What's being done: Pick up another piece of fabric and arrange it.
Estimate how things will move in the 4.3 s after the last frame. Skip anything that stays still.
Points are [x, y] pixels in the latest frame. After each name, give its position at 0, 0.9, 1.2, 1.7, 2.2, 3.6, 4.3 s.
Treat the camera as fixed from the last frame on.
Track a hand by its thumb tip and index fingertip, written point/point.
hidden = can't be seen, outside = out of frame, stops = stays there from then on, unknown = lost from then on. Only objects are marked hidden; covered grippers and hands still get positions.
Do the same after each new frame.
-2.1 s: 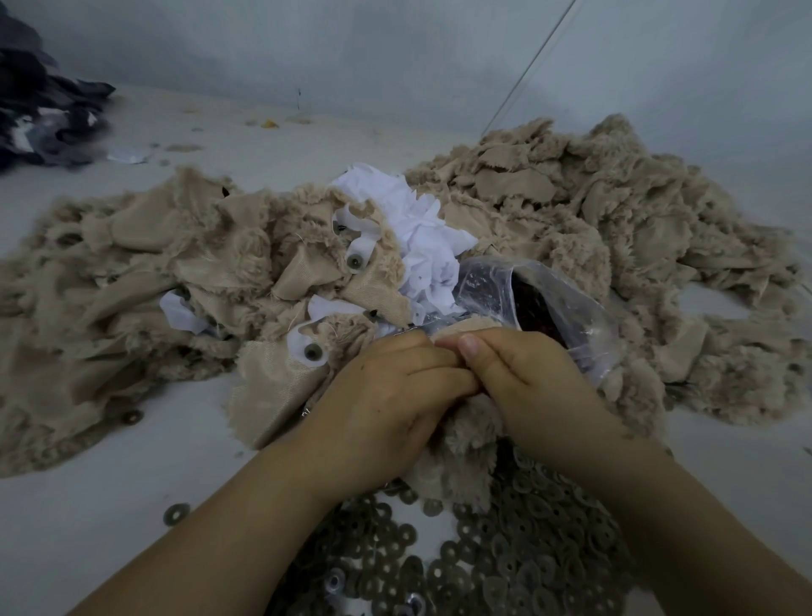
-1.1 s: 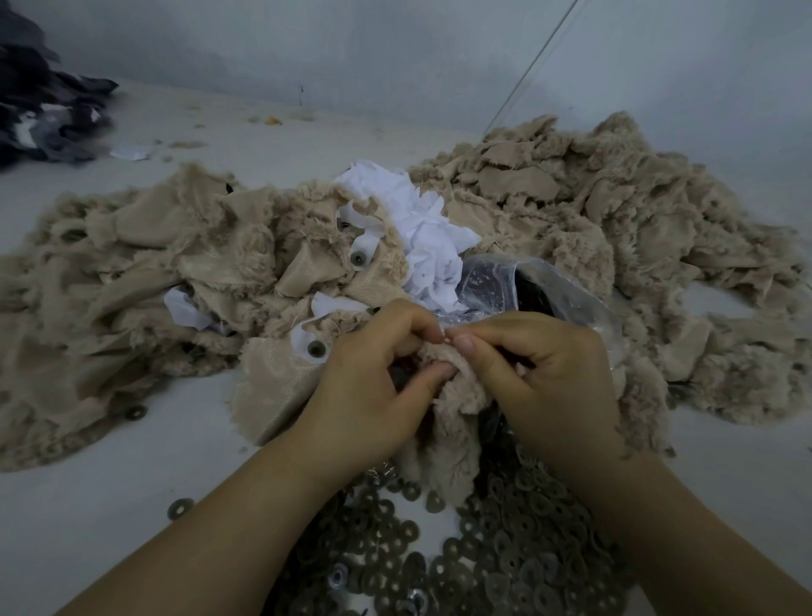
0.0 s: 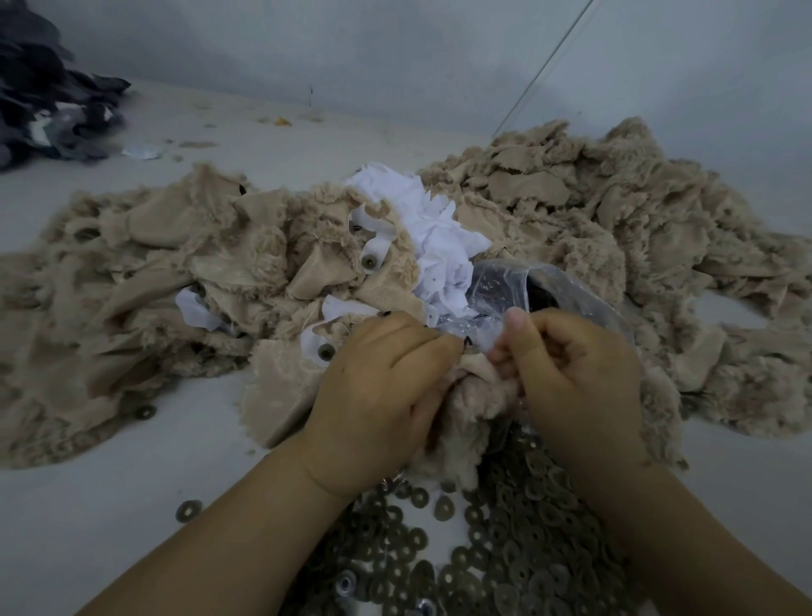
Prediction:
beige plush fabric piece: [464, 409] [479, 393] [471, 384] [473, 378] [477, 380] [459, 371] [471, 399]
left hand: [434, 352]/[445, 338] [454, 354]/[453, 383] [440, 333]/[436, 365] [432, 336]/[439, 359] [432, 330]/[444, 352] [431, 300]/[437, 354] [460, 347]/[442, 361]
right hand: [507, 305]/[497, 356] [465, 344]/[425, 352] [473, 343]/[437, 343] [478, 336]/[442, 329] [470, 353]/[444, 341] [474, 339]/[436, 333] [474, 343]/[447, 340]

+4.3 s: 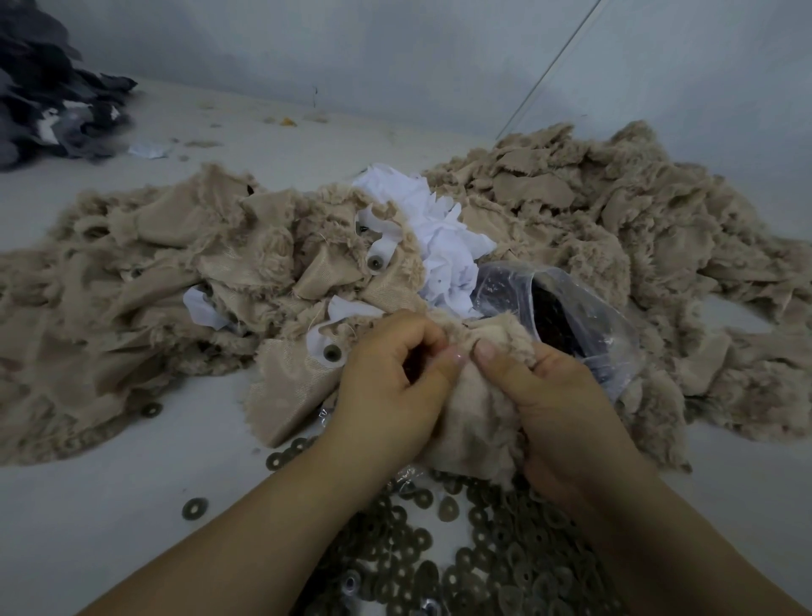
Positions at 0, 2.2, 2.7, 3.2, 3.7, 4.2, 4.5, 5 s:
beige plush fabric piece: [477, 400] [441, 377] [443, 379] [443, 377] [454, 390] [460, 400] [465, 398] [475, 402]
left hand: [466, 348]/[449, 362] [431, 318]/[428, 331] [437, 323]/[431, 334] [435, 324]/[433, 332] [454, 337]/[446, 345] [463, 350]/[455, 360] [458, 355]/[450, 360] [462, 361]/[462, 374]
right hand: [480, 344]/[453, 342] [469, 410]/[466, 399] [462, 396]/[455, 379] [471, 362]/[465, 368] [477, 354]/[441, 335] [467, 365]/[461, 356] [480, 355]/[487, 387] [479, 358]/[469, 351]

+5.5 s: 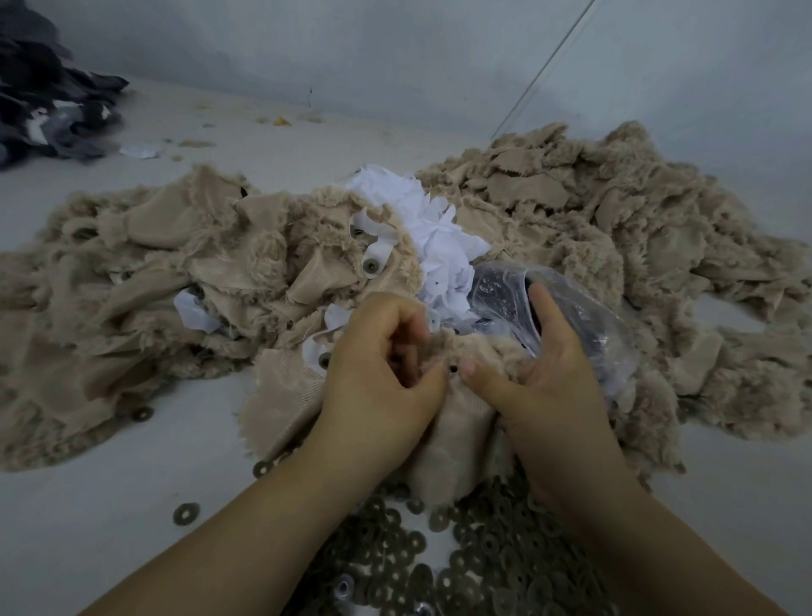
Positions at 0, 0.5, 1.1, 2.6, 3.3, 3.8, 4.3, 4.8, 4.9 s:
beige plush fabric piece: [459, 413] [462, 416] [454, 413] [458, 439] [477, 424] [463, 445] [468, 446] [480, 441] [483, 446]
white U-shaped label: hidden hidden [469, 307] [454, 375] [470, 358] [499, 359] [470, 369] [498, 349] [502, 349]
left hand: [437, 359]/[435, 347] [434, 321]/[450, 315] [456, 289]/[461, 292] [441, 377]/[442, 377] [441, 359]/[449, 362] [502, 342]/[487, 361] [486, 335]/[451, 349] [474, 357]/[484, 359] [490, 358]/[486, 365]
right hand: [460, 359]/[523, 278] [470, 357]/[466, 334] [468, 361]/[481, 298] [475, 384]/[463, 374] [493, 363]/[490, 358] [484, 385]/[469, 349] [481, 383]/[464, 358] [474, 373]/[475, 382] [479, 372]/[478, 391]

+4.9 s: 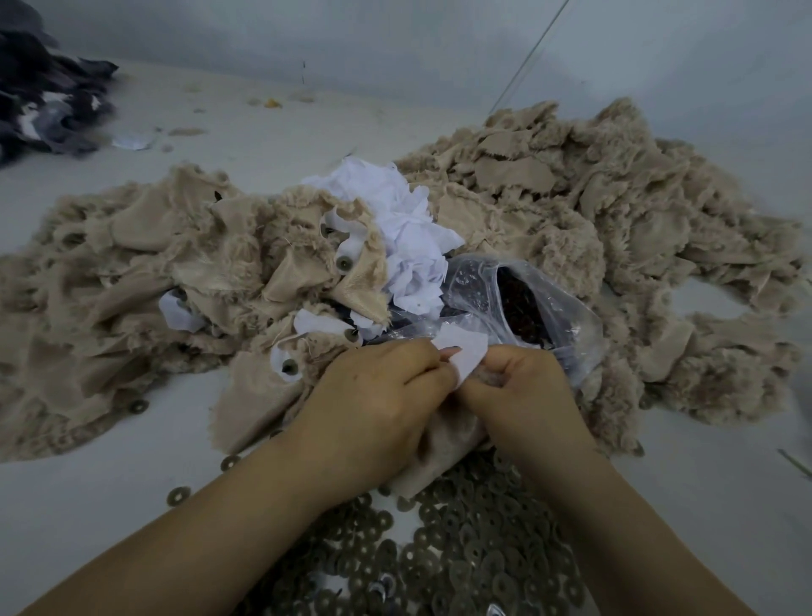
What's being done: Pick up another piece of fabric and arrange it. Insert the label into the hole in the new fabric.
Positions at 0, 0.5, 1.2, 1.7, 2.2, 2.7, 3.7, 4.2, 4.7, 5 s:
beige plush fabric piece: [441, 438] [438, 433] [436, 428] [437, 435] [447, 426] [417, 436] [380, 423] [370, 425] [372, 436] [372, 439]
white U-shaped label: [462, 348] [454, 351] [459, 358] [456, 361] [458, 361] [428, 365] [395, 364] [385, 362] [388, 376] [390, 380]
left hand: [444, 360]/[447, 363] [416, 376]/[422, 362] [411, 374]/[414, 361] [414, 390]/[412, 391] [420, 383]/[430, 368] [386, 374]/[404, 373] [352, 376]/[366, 374] [335, 369]/[355, 365] [345, 384]/[362, 379] [340, 395]/[360, 391]
right hand: [442, 368]/[443, 385] [440, 368]/[435, 381] [434, 366]/[433, 349] [436, 380]/[435, 359] [438, 386]/[426, 369] [424, 379]/[437, 363] [413, 460]/[424, 455] [392, 481]/[409, 468] [419, 473]/[422, 467] [435, 495]/[411, 476]

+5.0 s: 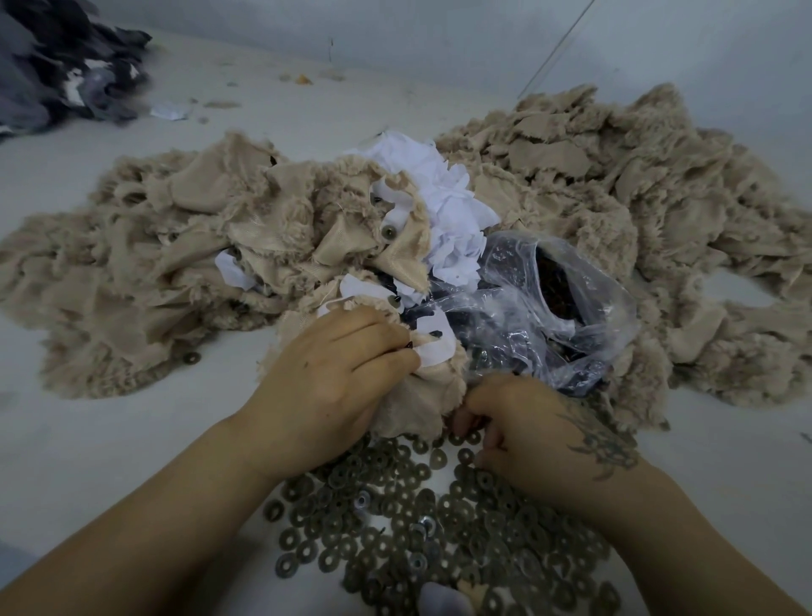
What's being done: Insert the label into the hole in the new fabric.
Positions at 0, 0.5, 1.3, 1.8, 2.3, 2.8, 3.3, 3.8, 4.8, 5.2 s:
beige plush fabric piece: [419, 394] [417, 400] [438, 412] [442, 410] [439, 411] [438, 409] [449, 412] [472, 404] [472, 379] [477, 379]
white U-shaped label: [436, 340] [434, 347] [452, 363] hidden hidden hidden hidden hidden [513, 394] [511, 393]
dark plastic washer: hidden hidden hidden [439, 350] [438, 352] [438, 353] [438, 355] [448, 371] [471, 406] [461, 400]
left hand: [390, 351]/[407, 350] [386, 360]/[403, 359] [408, 370]/[424, 369] [432, 357]/[430, 354] [446, 361]/[441, 359] [447, 355]/[440, 356] [440, 354]/[433, 349] [446, 346]/[444, 350] [473, 333]/[451, 363] [448, 330]/[456, 323]
right hand: [469, 453]/[447, 435] [467, 443]/[449, 423] [513, 333]/[504, 339] [455, 342]/[441, 334] [457, 336]/[445, 332] [456, 340]/[439, 336] [446, 357]/[444, 345] [483, 331]/[466, 341] [494, 349]/[450, 326] [500, 339]/[462, 329]

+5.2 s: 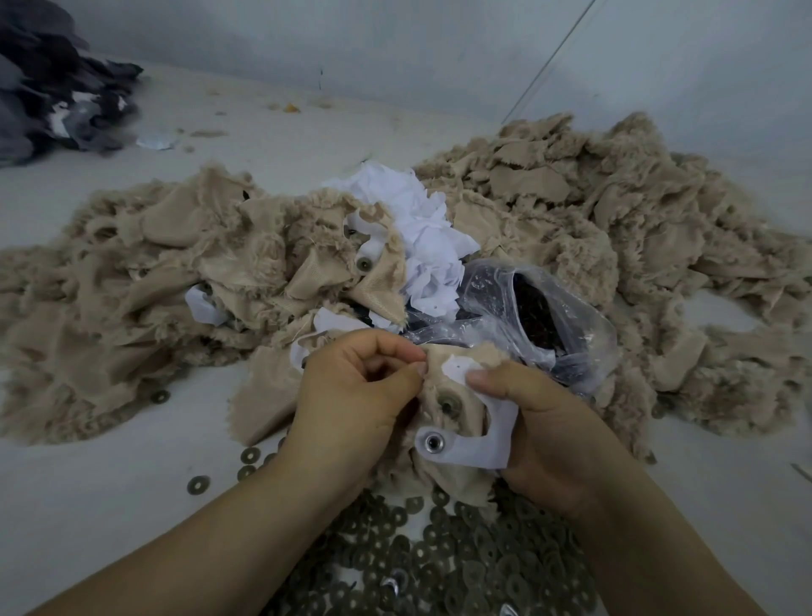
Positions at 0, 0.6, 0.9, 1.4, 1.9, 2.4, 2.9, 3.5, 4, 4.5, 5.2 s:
beige plush fabric piece: [450, 419] [459, 401] [457, 398] [458, 402] [456, 387] [451, 381] [467, 367] [467, 384] [454, 386] [453, 387] [464, 387]
white U-shaped label: [485, 434] [480, 428] [480, 432] [483, 441] [481, 446] [480, 429] [481, 436] [470, 451] [467, 458] [470, 459] [477, 455]
dark plastic washer: [434, 442] [418, 421] [421, 425] [423, 437] [421, 431] [422, 415] hidden hidden hidden hidden hidden
left hand: [421, 366]/[427, 361] [445, 333]/[430, 358] [430, 347]/[438, 361] [430, 347]/[436, 345] [443, 342]/[415, 378] [429, 344]/[427, 362] [484, 371]/[457, 375] [463, 361]/[432, 380] [431, 363]/[438, 381] [435, 357]/[436, 377] [447, 378]/[456, 380]
right hand: [472, 377]/[435, 366] [473, 353]/[451, 337] [482, 363]/[475, 331] [479, 380]/[452, 366] [487, 389]/[497, 394] [488, 374]/[460, 359] [468, 354]/[435, 346] [465, 381]/[439, 393] [454, 370]/[419, 359] [454, 366]/[415, 357] [457, 369]/[416, 373]

